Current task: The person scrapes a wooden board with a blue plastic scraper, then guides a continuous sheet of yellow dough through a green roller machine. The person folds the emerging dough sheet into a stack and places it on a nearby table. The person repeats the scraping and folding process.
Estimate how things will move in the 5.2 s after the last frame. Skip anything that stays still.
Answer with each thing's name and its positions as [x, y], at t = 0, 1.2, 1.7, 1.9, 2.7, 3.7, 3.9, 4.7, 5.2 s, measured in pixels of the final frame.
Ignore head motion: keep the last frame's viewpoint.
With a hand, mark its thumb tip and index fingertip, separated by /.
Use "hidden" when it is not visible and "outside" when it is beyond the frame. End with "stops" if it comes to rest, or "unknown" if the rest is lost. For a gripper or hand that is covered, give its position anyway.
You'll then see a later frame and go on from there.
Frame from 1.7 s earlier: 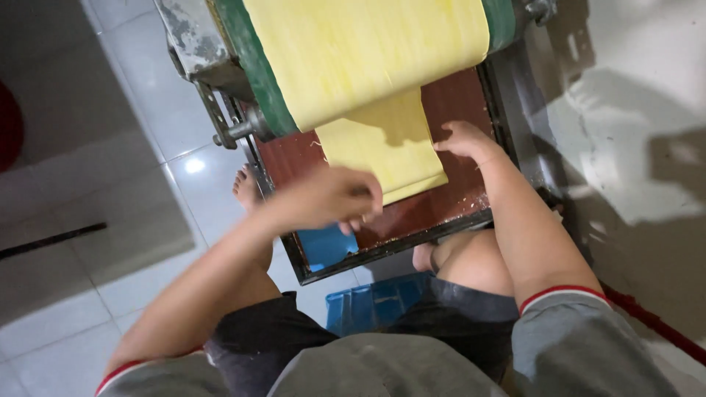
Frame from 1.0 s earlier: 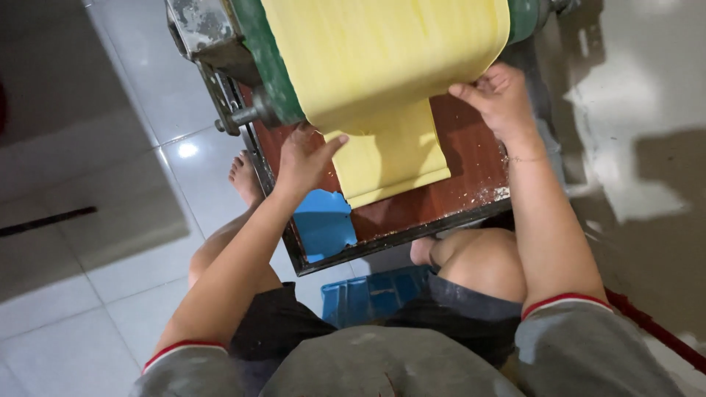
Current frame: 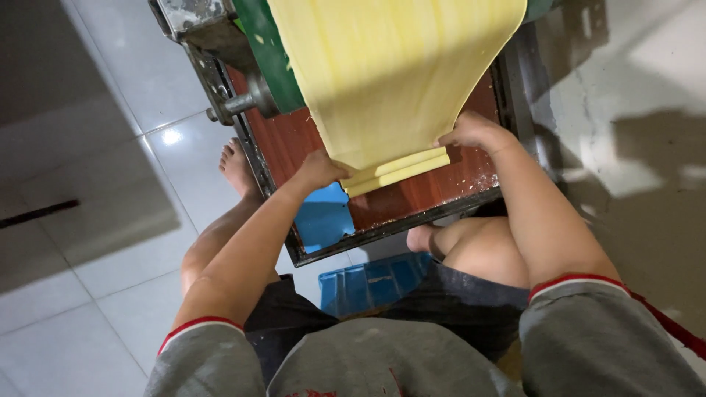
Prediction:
left hand: [363, 185]/[343, 169] [353, 194]/[340, 195] [331, 128]/[296, 136] [347, 126]/[329, 111] [350, 146]/[339, 149] [353, 190]/[341, 201] [352, 188]/[340, 201] [350, 115]/[337, 129] [352, 126]/[352, 130]
right hand: [431, 145]/[442, 139] [440, 159]/[452, 161] [434, 100]/[469, 99] [432, 75]/[444, 45] [436, 117]/[459, 125] [434, 163]/[443, 151] [432, 164]/[443, 153] [483, 55]/[506, 72] [465, 74]/[470, 54]

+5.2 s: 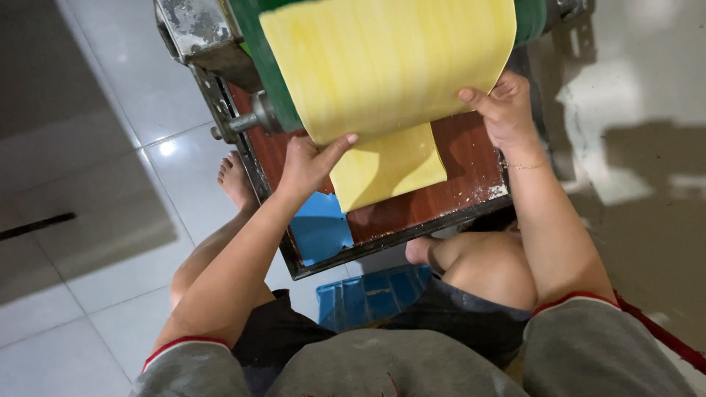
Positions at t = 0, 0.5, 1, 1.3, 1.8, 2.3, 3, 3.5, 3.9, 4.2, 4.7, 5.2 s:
yellow dough sheet: [388, 101] [382, 149] [384, 152] [386, 154] [387, 155] [383, 148] [379, 179] [376, 208] [278, 387] outside hidden hidden
left hand: [352, 142]/[351, 146] [345, 197]/[331, 199] [343, 165]/[328, 167] [355, 148]/[332, 161] [358, 148]/[334, 158] [365, 142]/[345, 133] [346, 144]/[334, 153] [347, 202]/[330, 208] [249, 385]/[245, 383] outside outside unknown
right hand: [460, 94]/[464, 75] [426, 156]/[437, 150] [403, 141]/[433, 142] [412, 135]/[419, 140] [407, 136]/[423, 139] [404, 135]/[411, 122] [405, 139]/[417, 140] [416, 200]/[429, 194] [361, 374]/[394, 346] outside outside unknown

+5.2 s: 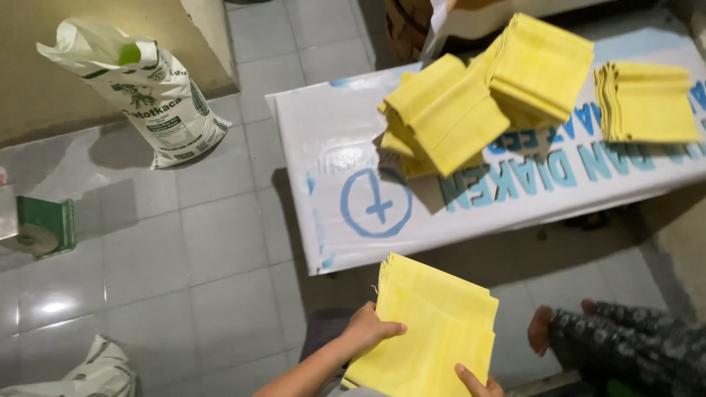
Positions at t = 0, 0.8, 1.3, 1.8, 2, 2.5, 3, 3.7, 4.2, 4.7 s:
yellow dough sheet: [428, 329] [559, 183] [646, 128] [690, 115] outside outside [683, 73] [652, 81] [652, 81] hidden
left hand: [404, 328]/[385, 318] [518, 194]/[487, 203] [606, 157]/[569, 176] [638, 133]/[602, 145] outside/[667, 89] [655, 76]/[631, 79] [556, 203]/[536, 199] [518, 342]/[500, 346] [465, 394]/outside outside
right hand: [463, 361]/[490, 376] [578, 218]/[568, 230] [645, 156]/[641, 175] [694, 141]/[690, 161] outside [688, 112]/[684, 123] [680, 115]/[679, 133] [604, 218]/[608, 217] [510, 212]/[508, 202] [350, 213]/[346, 208]

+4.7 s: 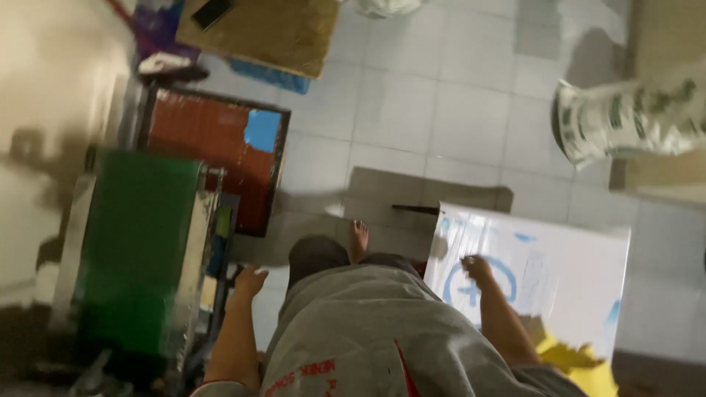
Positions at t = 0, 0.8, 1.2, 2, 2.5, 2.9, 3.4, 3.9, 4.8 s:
blue plastic scraper: [261, 129] [261, 129] [261, 129] [261, 129] [261, 129] [250, 116] [256, 116] [208, 118] [200, 158]
left hand: [271, 267]/[260, 264] [262, 186]/[256, 190] [241, 143]/[233, 145] [244, 106]/[250, 115] [259, 109]/[267, 122] [263, 126]/[257, 138] [254, 135]/[259, 139] [227, 127]/[228, 138] [247, 120]/[254, 130]
right hand: [461, 258]/[465, 255] [405, 118]/[414, 118] [358, 22]/[367, 20] outside [228, 87]/[230, 93] [247, 102]/[246, 111] [233, 97]/[224, 112] [198, 108]/[192, 99] [195, 148]/[194, 149]

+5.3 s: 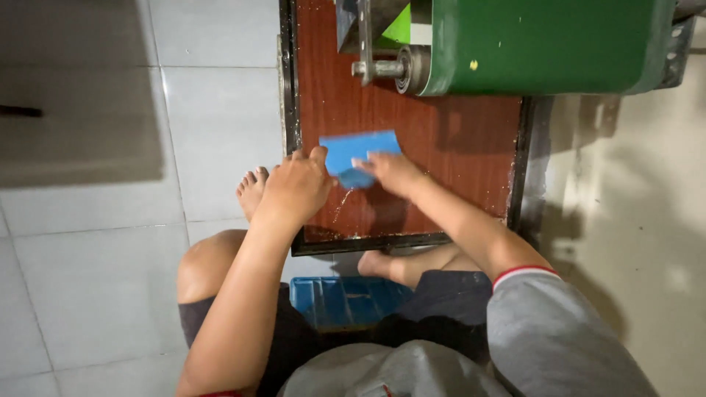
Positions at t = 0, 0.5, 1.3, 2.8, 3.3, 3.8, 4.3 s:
blue plastic scraper: [359, 156] [459, 154] [375, 140] [384, 190] [422, 197] [379, 209] [376, 214]
left hand: [330, 181]/[317, 164] [324, 183]/[311, 162] [322, 183]/[309, 164] [311, 172]/[295, 155] [359, 221]/[332, 180] [369, 194]/[355, 164] [333, 160]/[353, 135]
right hand: [373, 166]/[360, 163] [462, 179]/[465, 179] [390, 167]/[389, 165] [401, 217]/[404, 210] [423, 209]/[432, 201] [372, 219]/[384, 213] [375, 223]/[386, 216]

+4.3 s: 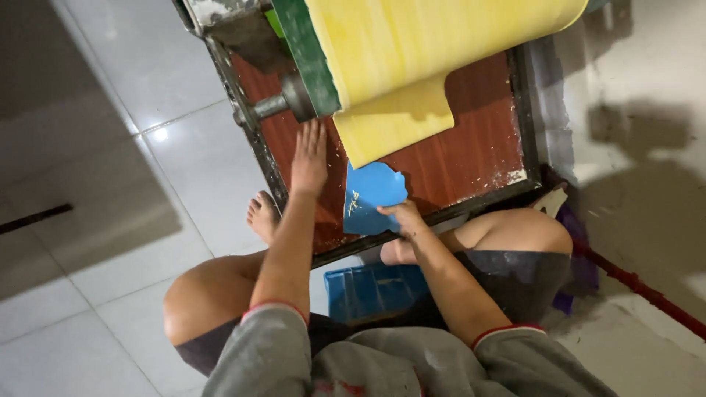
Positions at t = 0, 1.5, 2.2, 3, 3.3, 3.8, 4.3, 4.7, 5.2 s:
yellow dough sheet: [414, 66] [414, 66] [405, 76] [406, 90] [402, 94] [398, 89] [393, 87] stops
blue plastic scraper: [373, 198] [325, 210] stops
left hand: [309, 160]/[322, 129] [279, 171]/[264, 140] [346, 126]/[333, 110] [353, 116]/[340, 94] [353, 118]/[353, 109] [346, 117]/[319, 138] [340, 140]/[331, 132] [343, 154]/[331, 150] [333, 143]/[313, 126]
right hand: [372, 210]/[384, 197] [421, 129]/[441, 125] [453, 87]/[453, 65] [495, 52]/[513, 26] [500, 52]/[511, 34] [459, 76]/[459, 65] [443, 100]/[443, 90] [436, 120]/[445, 109] [442, 110]/[459, 108]

